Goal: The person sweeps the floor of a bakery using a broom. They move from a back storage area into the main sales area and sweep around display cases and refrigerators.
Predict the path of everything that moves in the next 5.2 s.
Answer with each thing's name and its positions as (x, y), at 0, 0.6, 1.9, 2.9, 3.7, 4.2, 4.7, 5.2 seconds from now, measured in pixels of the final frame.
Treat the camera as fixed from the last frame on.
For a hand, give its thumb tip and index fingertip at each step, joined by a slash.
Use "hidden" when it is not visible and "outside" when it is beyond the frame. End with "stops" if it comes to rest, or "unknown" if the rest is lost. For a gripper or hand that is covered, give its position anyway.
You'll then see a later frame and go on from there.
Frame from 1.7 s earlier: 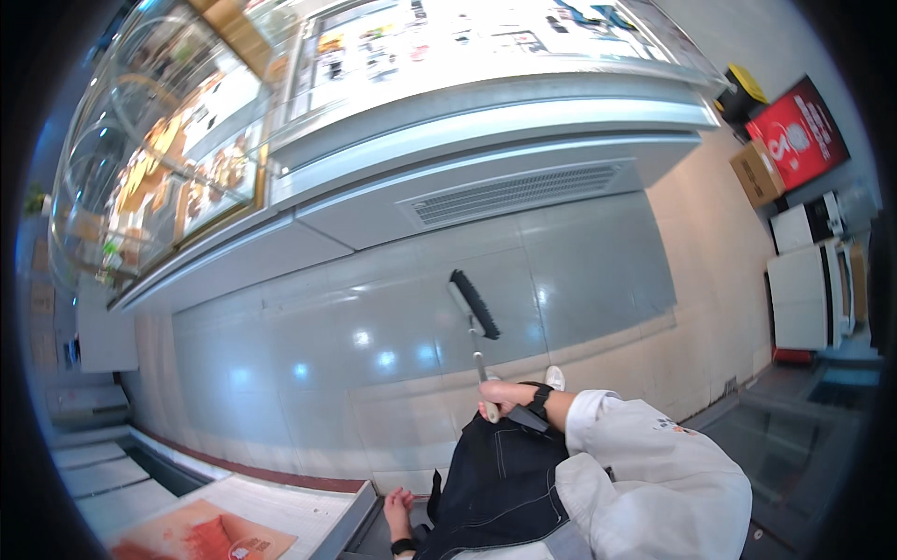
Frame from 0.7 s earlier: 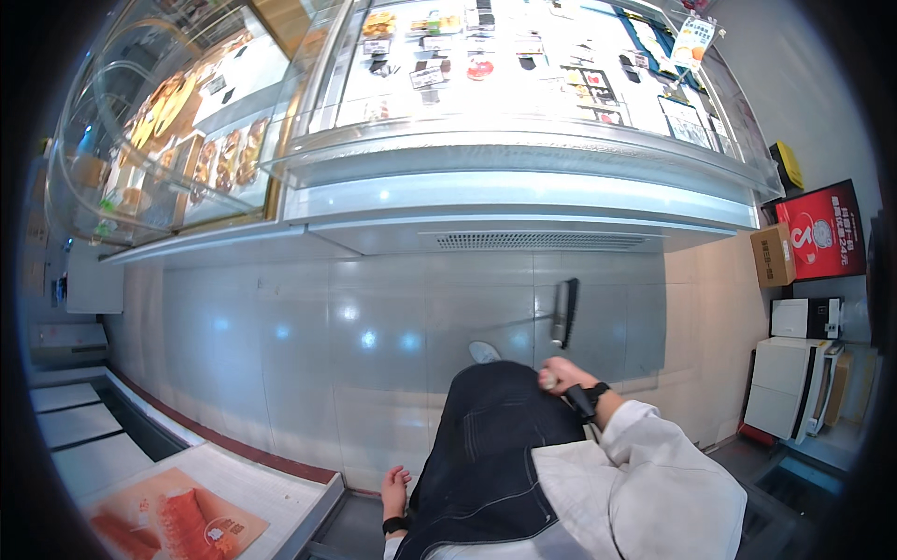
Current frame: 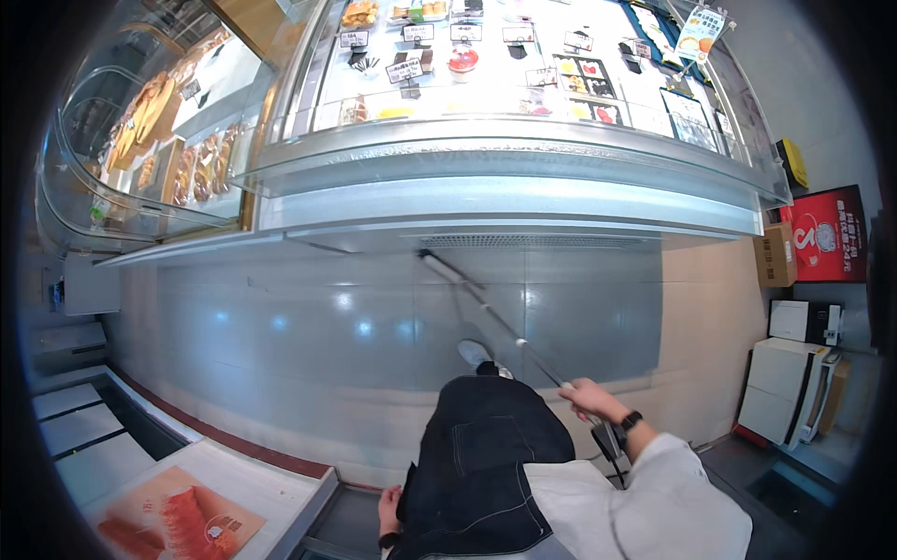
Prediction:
broom with black bristles: (491, 311) (573, 299) (516, 335) (372, 313) (551, 340) (488, 323) (251, 311) (196, 318)
left hand: (403, 495)/(404, 492) (389, 499)/(395, 495) (383, 472)/(386, 468) (376, 486)/(378, 482) (399, 479)/(406, 478) (369, 478)/(371, 473) (377, 489)/(383, 484) (371, 418)/(379, 410)
right hand: (560, 391)/(570, 403) (553, 340)/(551, 344) (585, 401)/(592, 413) (392, 371)/(396, 379) (590, 390)/(598, 398) (466, 349)/(465, 349) (256, 337)/(259, 337) (218, 312)/(218, 312)

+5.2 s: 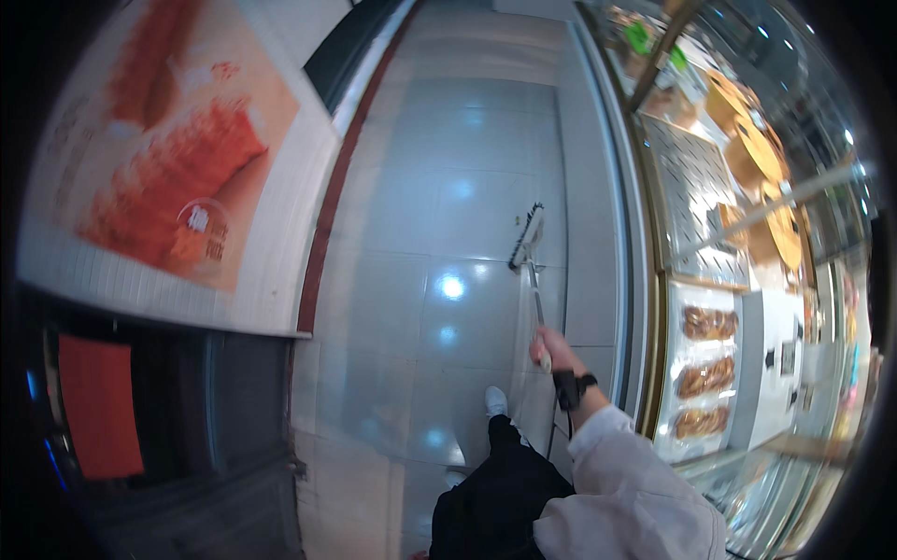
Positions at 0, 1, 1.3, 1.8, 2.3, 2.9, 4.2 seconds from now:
broom with black bristles: (533, 276) (452, 511) (465, 400) (412, 386) (396, 558) (382, 413) (335, 324)
left hand: (420, 546)/(424, 541) outside outside outside outside outside (245, 501)/(249, 496)
right hand: (537, 326)/(541, 340) (494, 487)/(503, 488) (538, 375)/(547, 376) (479, 400)/(488, 409) (420, 534)/(427, 533) (443, 395)/(450, 399) (375, 350)/(381, 354)

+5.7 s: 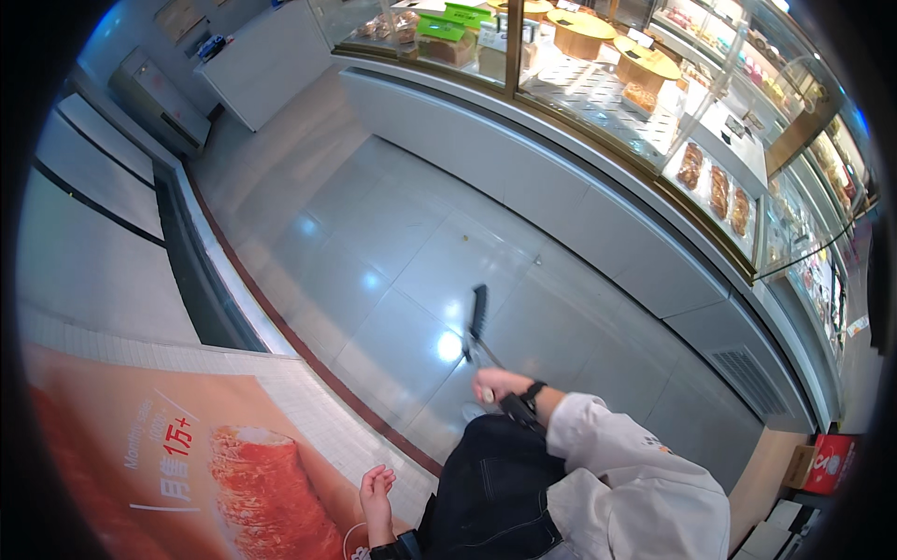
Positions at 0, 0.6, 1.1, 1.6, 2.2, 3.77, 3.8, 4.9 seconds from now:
broom with black bristles: (476, 343) (574, 302) (554, 242) (404, 172) (509, 212) (371, 244) (377, 255) (322, 154)
left hand: (380, 475)/(383, 467) (360, 392)/(366, 386) (340, 304)/(345, 305) (331, 277)/(337, 280) (316, 231)/(323, 232) (453, 282)/(449, 281) (462, 289)/(457, 287) (430, 245)/(428, 247)
right hand: (479, 392)/(481, 395) (612, 358)/(621, 358) (501, 271)/(505, 282) (401, 204)/(403, 204) (519, 222)/(527, 217) (409, 176)/(410, 169) (414, 185)/(415, 179) (343, 137)/(345, 137)

